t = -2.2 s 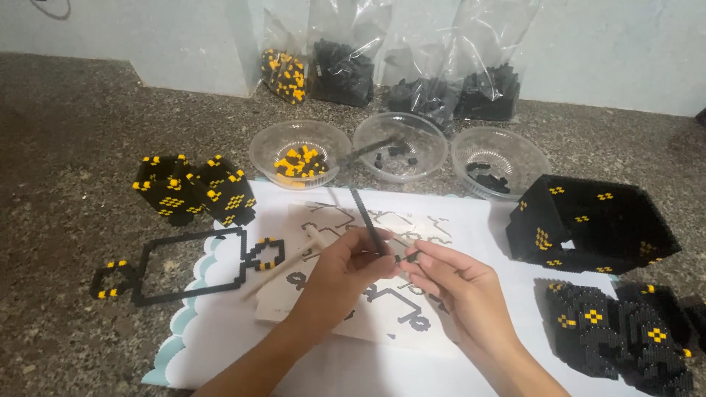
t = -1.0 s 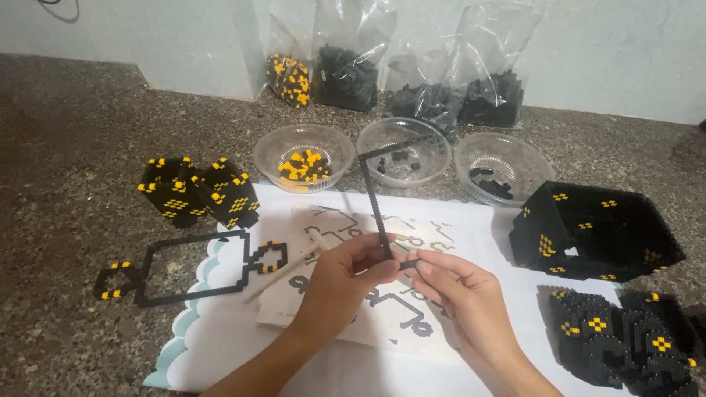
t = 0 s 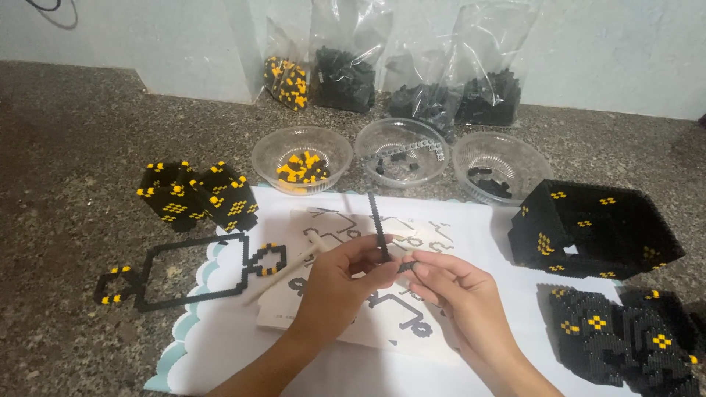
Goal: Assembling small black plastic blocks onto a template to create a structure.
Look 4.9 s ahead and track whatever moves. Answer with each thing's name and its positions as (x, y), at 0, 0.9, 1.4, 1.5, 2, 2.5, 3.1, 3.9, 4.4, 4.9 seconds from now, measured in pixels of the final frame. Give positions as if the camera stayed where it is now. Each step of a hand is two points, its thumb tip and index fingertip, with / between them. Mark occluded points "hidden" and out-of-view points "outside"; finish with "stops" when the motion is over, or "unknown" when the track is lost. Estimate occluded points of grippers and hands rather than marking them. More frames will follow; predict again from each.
black U-shaped block frame: (374, 210) (375, 207) (380, 208) (381, 208) (368, 213) (385, 212) (412, 273) (462, 301) (454, 298) (463, 312)
small white plastic hammer: (287, 269) (287, 269) (287, 269) (287, 269) (287, 269) (287, 269) (291, 257) (296, 243) (303, 242) (344, 260)
left hand: (395, 266)/(397, 243) (395, 266)/(397, 244) (393, 265)/(398, 245) (395, 268)/(400, 245) (399, 272)/(401, 254) (377, 257)/(381, 228) (364, 269)/(379, 260) (320, 245)/(321, 222) (317, 240)/(317, 214) (359, 242)/(361, 227)
right hand: (420, 271)/(412, 255) (419, 271)/(411, 257) (409, 280)/(408, 254) (410, 281)/(409, 253) (414, 277)/(410, 256) (423, 259)/(413, 248) (450, 253)/(441, 255) (447, 290)/(443, 275) (435, 282)/(433, 262) (438, 294)/(432, 270)

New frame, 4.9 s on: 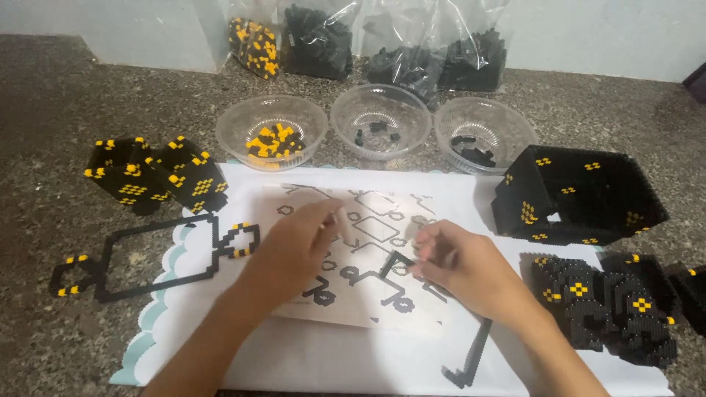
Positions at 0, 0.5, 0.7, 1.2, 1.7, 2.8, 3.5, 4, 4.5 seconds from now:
black U-shaped block frame: (447, 287) (447, 286) (447, 286) (447, 289) (446, 290) (448, 290) (448, 291) (460, 281) (501, 257)
small white plastic hammer: (318, 239) (330, 250) (345, 254) (367, 257) (366, 258) (367, 260) (368, 257) (354, 231) (328, 207)
left hand: (336, 219)/(339, 203) (348, 240)/(352, 226) (362, 246)/(365, 232) (374, 257)/(386, 240) (373, 256)/(385, 238) (373, 260)/(385, 241) (377, 256)/(386, 239) (360, 228)/(365, 213) (338, 205)/(341, 201)
right hand: (421, 270)/(414, 245) (418, 264)/(415, 259) (414, 264)/(411, 259) (413, 264)/(409, 266) (411, 264)/(407, 265) (410, 264)/(405, 263) (409, 267)/(402, 260) (427, 256)/(420, 215) (497, 223)/(533, 176)

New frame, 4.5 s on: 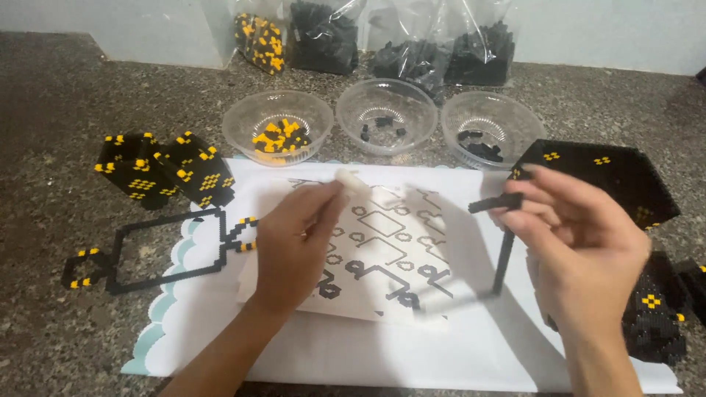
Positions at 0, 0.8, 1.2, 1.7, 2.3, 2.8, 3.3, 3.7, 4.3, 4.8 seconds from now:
black U-shaped block frame: (505, 251) (434, 252) (436, 252) (436, 252) (437, 252) (436, 252) (436, 252) (429, 253) (415, 264) (413, 265)
small white plastic hammer: (331, 201) (357, 240) (365, 251) (363, 249) (366, 248) (367, 248) (365, 248) (361, 250) (355, 248) (348, 261)
left hand: (342, 199)/(344, 195) (367, 235)/(372, 221) (374, 245)/(380, 234) (371, 247)/(378, 237) (378, 249)/(386, 233) (375, 249)/(382, 235) (371, 252)/(378, 241) (372, 250)/(379, 235) (368, 247)/(372, 234) (358, 258)/(363, 250)
right hand: (501, 217)/(538, 170) (403, 270)/(401, 264) (401, 270)/(400, 265) (400, 270)/(400, 267) (399, 270)/(401, 268) (400, 269)/(400, 268) (399, 270)/(401, 267) (437, 258)/(430, 250) (424, 270)/(413, 268) (424, 268)/(416, 268)

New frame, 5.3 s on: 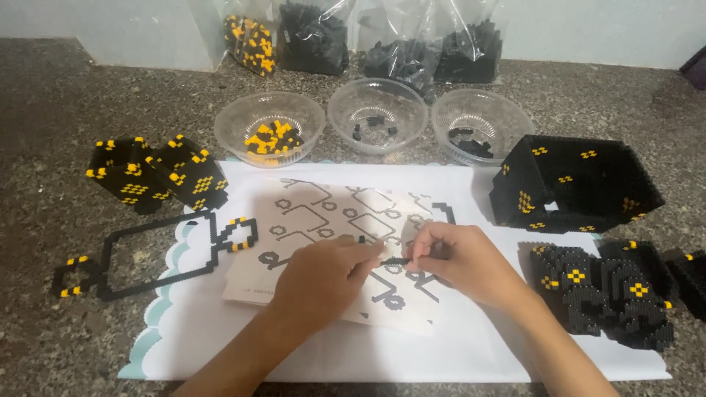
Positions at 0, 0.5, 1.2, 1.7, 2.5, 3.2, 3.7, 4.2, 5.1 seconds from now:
black U-shaped block frame: (408, 261) (413, 260) (407, 254) (403, 254) (374, 262) (456, 184) (427, 226) (378, 216) (413, 212)
small white plastic hammer: (364, 262) (374, 261) (391, 260) (402, 261) (386, 262) (280, 228) (263, 251) (266, 255) (272, 261)
left hand: (371, 256)/(385, 249) (384, 259)/(394, 243) (396, 259)/(402, 249) (404, 260)/(416, 245) (390, 261)/(400, 249) (294, 212)/(297, 199) (372, 228)/(373, 219) (329, 197)/(328, 188) (370, 317)/(358, 229)
right hand: (409, 266)/(423, 267) (446, 258)/(443, 267) (435, 257)/(436, 267) (444, 270)/(445, 263) (425, 265)/(428, 268) (444, 216)/(433, 190) (399, 241)/(393, 221) (443, 212)/(447, 176) (475, 193)/(465, 175)

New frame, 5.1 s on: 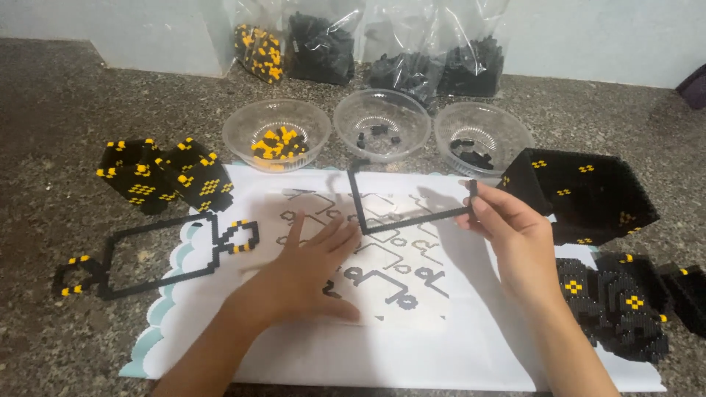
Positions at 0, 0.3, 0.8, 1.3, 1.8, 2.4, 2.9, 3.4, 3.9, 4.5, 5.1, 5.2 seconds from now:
black U-shaped block frame: (417, 219) (406, 205) (398, 206) (397, 206) (396, 208) (394, 208) (394, 209) (379, 209) (351, 208) (361, 223) (349, 208) (337, 198)
small white plastic hammer: (280, 262) (298, 260) stops
small black block: hidden hidden hidden hidden hidden hidden hidden hidden hidden hidden (450, 83) (443, 112)
left hand: (373, 321)/(362, 235) (347, 209)/(348, 198) (338, 206)/(343, 205) (334, 204)/(338, 203) (337, 204)/(340, 203) (336, 204)/(338, 201) (335, 205)/(338, 201) (342, 208)/(339, 195) (338, 210)/(349, 206) (348, 218)/(355, 215) (335, 206)/(344, 201) (323, 196)/(332, 192)
right hand: (478, 203)/(469, 186) (472, 208)/(463, 193) (468, 212)/(454, 198) (466, 213)/(454, 200) (465, 213)/(454, 200) (465, 213)/(453, 201) (464, 211)/(449, 204) (449, 217)/(431, 211) (446, 202)/(432, 198) (483, 138)/(479, 133) (452, 90)/(446, 97) (449, 123)/(436, 136)

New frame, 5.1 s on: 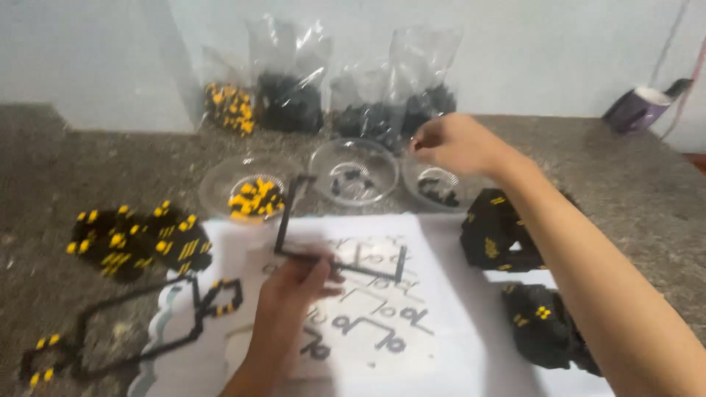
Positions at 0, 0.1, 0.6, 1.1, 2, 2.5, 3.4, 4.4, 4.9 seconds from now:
black U-shaped block frame: (336, 266) (326, 258) (296, 262) (295, 265) (286, 265) (305, 263) (326, 264) (331, 261) (331, 260)
small black block: (417, 146) (414, 176) (418, 271) (405, 286) (427, 265) (415, 270) (390, 301) stops
left hand: (324, 266)/(332, 259) (312, 258)/(320, 253) (297, 259)/(293, 257) (354, 307)/(324, 242) (347, 299)/(341, 277) (368, 307)/(330, 311) (378, 317)/(364, 302) (376, 314)/(366, 277) (377, 316)/(368, 279)
right hand: (420, 152)/(415, 157) (421, 185)/(411, 196) (420, 283)/(406, 266) (406, 292)/(397, 283) (432, 266)/(426, 255) (420, 278)/(413, 265) (403, 304)/(392, 295) stops

